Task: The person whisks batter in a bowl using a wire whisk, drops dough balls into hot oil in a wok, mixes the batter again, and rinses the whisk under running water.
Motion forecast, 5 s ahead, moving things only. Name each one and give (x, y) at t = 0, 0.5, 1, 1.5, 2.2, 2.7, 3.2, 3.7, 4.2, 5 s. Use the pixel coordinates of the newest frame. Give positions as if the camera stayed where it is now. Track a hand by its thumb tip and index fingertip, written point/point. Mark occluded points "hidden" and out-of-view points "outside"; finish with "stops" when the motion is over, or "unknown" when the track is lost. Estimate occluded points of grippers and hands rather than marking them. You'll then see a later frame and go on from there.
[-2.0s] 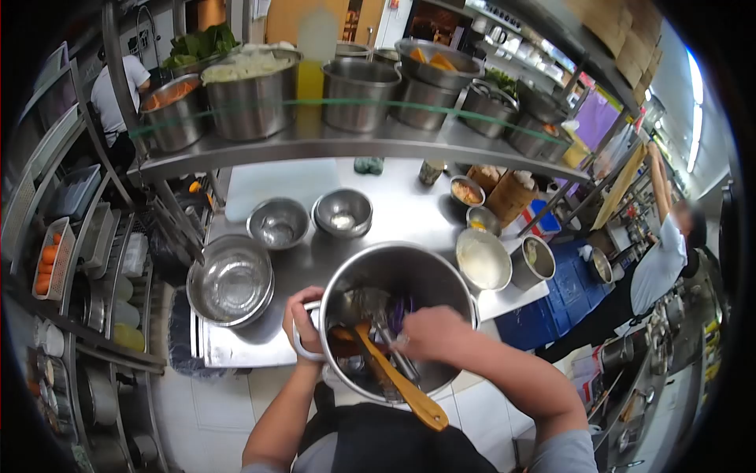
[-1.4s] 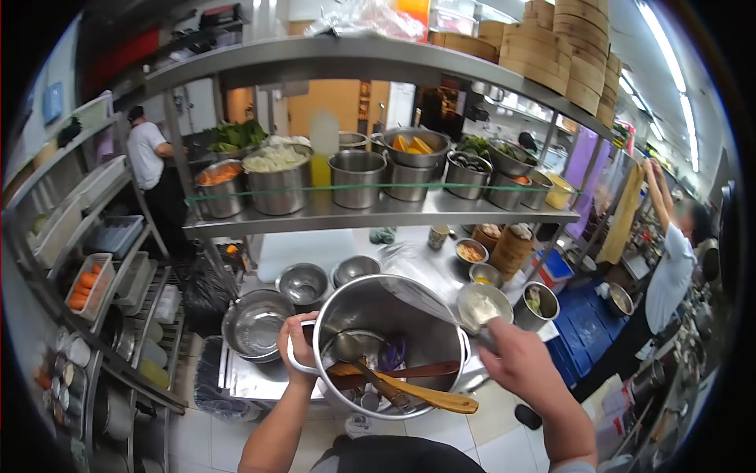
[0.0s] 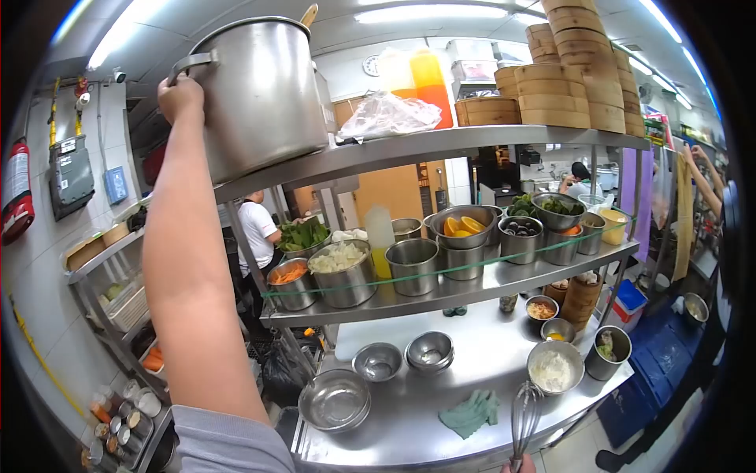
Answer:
wire whisk: (523, 428) (558, 411) (599, 355) (606, 358) hidden hidden hidden hidden hidden hidden
steel bowl of flour batter: (554, 368) (554, 368) (554, 368) (557, 365) (652, 413) hidden hidden hidden hidden hidden
left hand: (179, 70)/(176, 78) (316, 216)/(303, 191) (496, 399)/(492, 395) (545, 384)/(542, 375) (629, 422)/(629, 423) unknown
right hand: (506, 467)/(509, 459) (539, 438)/(541, 433) (607, 366)/(613, 362) (609, 364)/(614, 361) unknown

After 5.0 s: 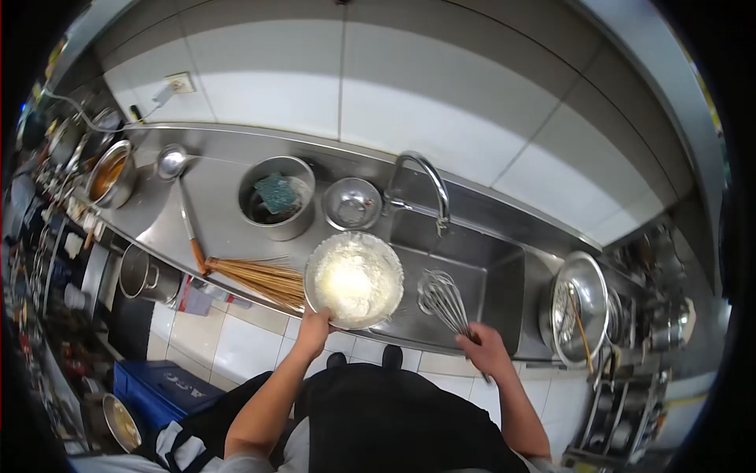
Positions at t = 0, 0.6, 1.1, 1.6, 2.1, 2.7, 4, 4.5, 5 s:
wire whisk: (455, 317) (419, 291) (388, 286) (446, 278) (465, 276) (469, 265) (448, 283) (446, 267) (443, 278)
steel bowl of flour batter: (353, 280) (353, 285) (351, 288) (409, 277) (442, 272) (441, 271) (423, 272) (418, 273) (416, 273)
left hand: (332, 315)/(325, 292) (334, 315)/(326, 290) (327, 307)/(324, 289) (372, 290)/(376, 275) (401, 276)/(402, 264) (400, 276)/(400, 265) (383, 275)/(384, 262) stops
right hand: (461, 339)/(464, 338) (430, 305)/(428, 286) (398, 297)/(396, 292) (456, 286)/(454, 283) (478, 277)/(477, 270) (478, 269)/(476, 265) (462, 289)/(459, 283) (457, 284)/(455, 280) (451, 287)/(453, 282)

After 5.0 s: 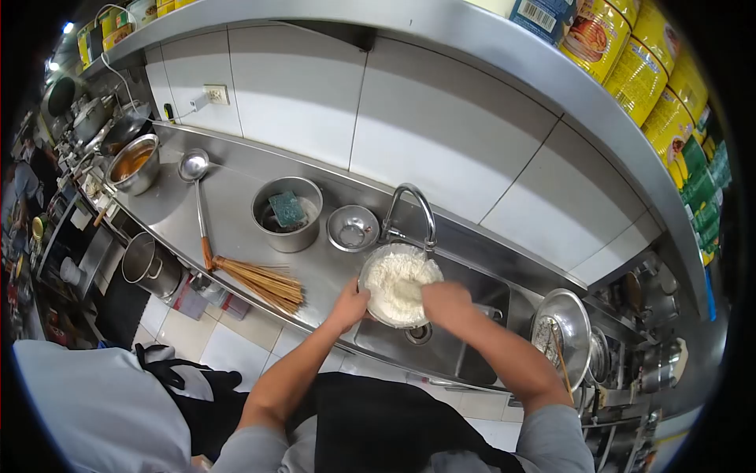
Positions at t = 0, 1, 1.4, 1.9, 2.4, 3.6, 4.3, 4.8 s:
wire whisk: (425, 296) (382, 292) (376, 290) (375, 283) (379, 283) (381, 284) (382, 284) (390, 297)
steel bowl of flour batter: (400, 285) (354, 289) (355, 286) (358, 284) (361, 283) stops
left hand: (369, 291)/(372, 279) (332, 313)/(330, 318) (327, 305)/(326, 313) (327, 295)/(327, 302) (334, 297)/(333, 303) (337, 292)/(343, 294) stops
right hand: (432, 304)/(435, 301) (383, 299)/(389, 295) (383, 294)/(383, 293) (382, 287)/(383, 286) (382, 288)/(384, 287) (387, 293)/(388, 290) (385, 290)/(387, 288) (385, 306)/(388, 301)

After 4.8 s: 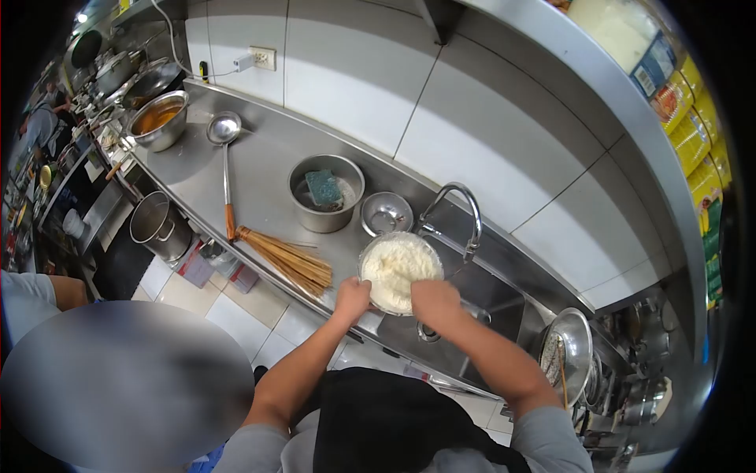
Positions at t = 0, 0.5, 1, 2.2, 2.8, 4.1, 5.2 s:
wire whisk: (425, 293) (472, 304) (463, 302) (425, 287) (411, 285) (406, 291) (409, 292)
steel bowl of flour batter: (400, 273) (444, 291) (441, 290) (400, 281) (389, 275) stops
left hand: (369, 283)/(373, 285) (412, 289)/(413, 296) (409, 289)/(411, 297) (366, 293)/(369, 295) (358, 288)/(356, 296) (360, 292)/(355, 298) (355, 290)/(351, 293)
right hand: (420, 302)/(423, 297) (476, 307)/(477, 305) (469, 306)/(473, 300) (425, 300)/(430, 295) (415, 291)/(417, 288) (412, 290)/(414, 288) (411, 297)/(419, 294)

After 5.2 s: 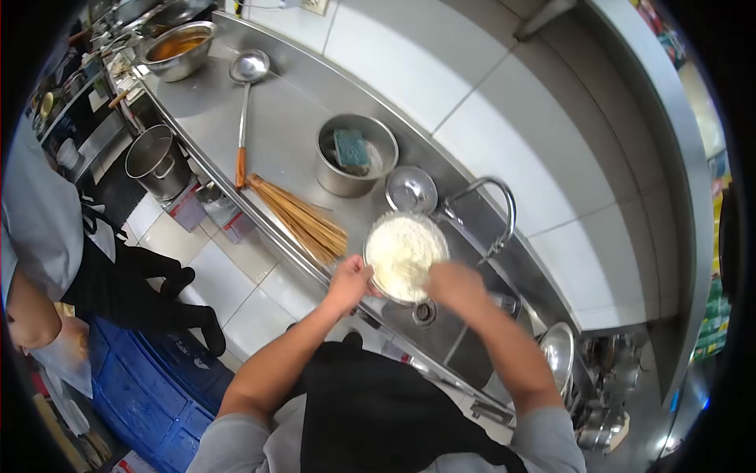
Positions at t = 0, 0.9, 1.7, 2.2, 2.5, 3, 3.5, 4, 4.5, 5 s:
wire whisk: (430, 279) (436, 279) (430, 270) (426, 281) (434, 269) (429, 277) (422, 283) (428, 238) (450, 254) (434, 274)
right hand: (433, 285)/(439, 283) (444, 276)/(444, 275) (426, 288)/(433, 284) (427, 289)/(438, 280) (436, 277)/(438, 275) (431, 277)/(436, 275) (428, 289)/(434, 284) (442, 245)/(440, 245) (462, 256)/(458, 255) (431, 282)/(443, 276)

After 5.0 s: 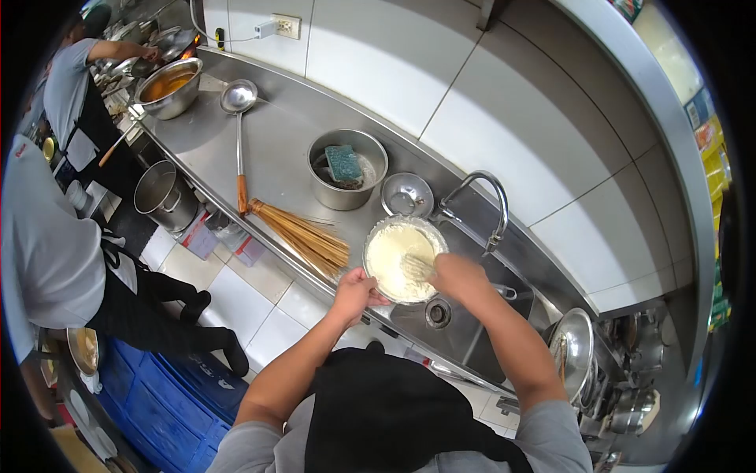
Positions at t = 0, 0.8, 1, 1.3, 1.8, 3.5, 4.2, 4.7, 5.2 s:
wire whisk: (433, 273) (424, 279) (424, 278) (425, 277) (429, 227) (419, 275) hidden hidden (428, 258)
steel bowl of flour batter: (405, 259) (402, 258) (403, 258) (403, 259) (407, 257) (402, 253) (397, 246) (393, 241) (401, 251)
left hand: (377, 278)/(373, 281) (375, 274)/(370, 277) (375, 276)/(372, 279) (379, 281)/(376, 286) (366, 225)/(365, 221) (371, 265)/(367, 266) unknown
right hand: (431, 282)/(443, 275) (429, 276)/(437, 273) (431, 281)/(439, 278) (424, 284)/(437, 280) (443, 232)/(442, 232) (424, 284)/(438, 274) unknown

